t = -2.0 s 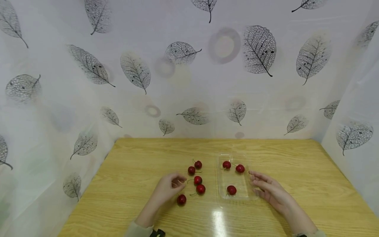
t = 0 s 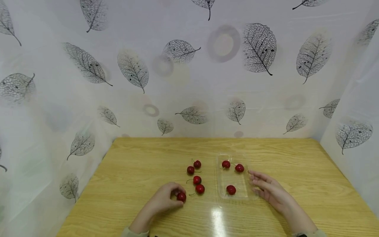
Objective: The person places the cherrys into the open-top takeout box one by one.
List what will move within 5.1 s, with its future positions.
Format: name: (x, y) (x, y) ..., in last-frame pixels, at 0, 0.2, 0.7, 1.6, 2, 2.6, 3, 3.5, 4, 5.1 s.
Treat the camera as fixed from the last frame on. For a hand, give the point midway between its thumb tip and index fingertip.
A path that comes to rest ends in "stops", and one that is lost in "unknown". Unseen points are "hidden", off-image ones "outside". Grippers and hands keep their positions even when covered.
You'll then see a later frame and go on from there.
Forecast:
dark red cherry: (181, 197) (182, 196) (183, 191) (197, 183) (204, 181) (215, 175) (222, 174) (232, 174) (234, 176) (238, 181)
left hand: (184, 201) (184, 199) (186, 193) (200, 185) (206, 182) (218, 177) (225, 176) (234, 175) (235, 178) (236, 184)

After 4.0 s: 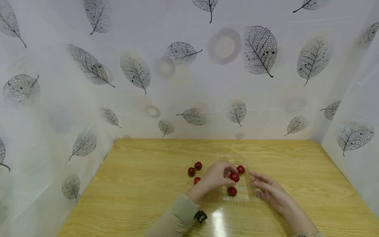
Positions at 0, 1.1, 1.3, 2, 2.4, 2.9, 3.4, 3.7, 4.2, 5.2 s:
dark red cherry: (235, 177) (239, 182) stops
left hand: (236, 179) (237, 185) (237, 183) (235, 177) (230, 172) (218, 165) (204, 161) (199, 161) (191, 163) (192, 170)

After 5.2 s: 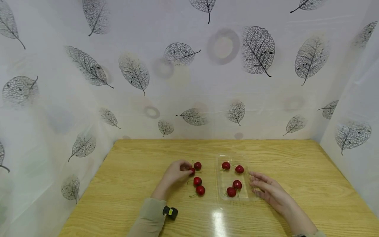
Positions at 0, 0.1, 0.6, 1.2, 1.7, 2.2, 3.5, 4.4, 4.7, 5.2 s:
dark red cherry: (191, 172) (191, 172) (192, 171) (191, 171) (191, 168) (194, 163) (215, 164) (227, 171) (227, 173) (228, 175)
left hand: (192, 170) (192, 170) (192, 171) (192, 171) (192, 169) (194, 163) (216, 164) (229, 172) (229, 174) (229, 177)

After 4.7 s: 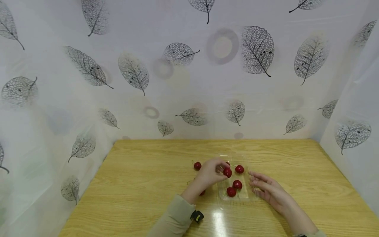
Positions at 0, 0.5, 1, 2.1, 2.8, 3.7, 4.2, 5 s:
left hand: (228, 174) (229, 177) (229, 179) (229, 175) (221, 165) (204, 155) (197, 155) (196, 160)

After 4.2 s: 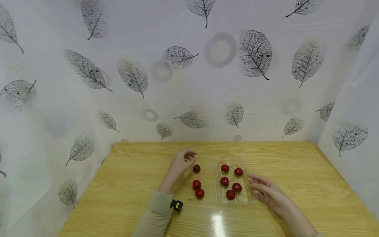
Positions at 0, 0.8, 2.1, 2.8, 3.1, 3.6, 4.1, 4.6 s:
dark red cherry: (197, 169) (197, 169) (196, 169) (196, 165) (197, 163) (203, 162) (212, 162) (220, 165)
left hand: (196, 157) (195, 163) (198, 169) (197, 164) (198, 163) (204, 161) (213, 161) (222, 164)

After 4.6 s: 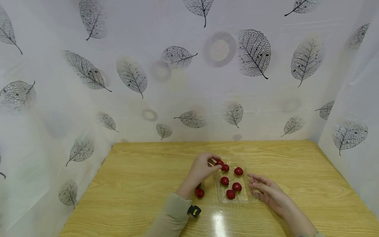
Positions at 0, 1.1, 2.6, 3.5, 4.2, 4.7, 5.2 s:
dark red cherry: (220, 165) (231, 174) stops
left hand: (221, 164) (232, 174) (232, 173) (216, 165) (204, 168) (200, 173) (197, 177)

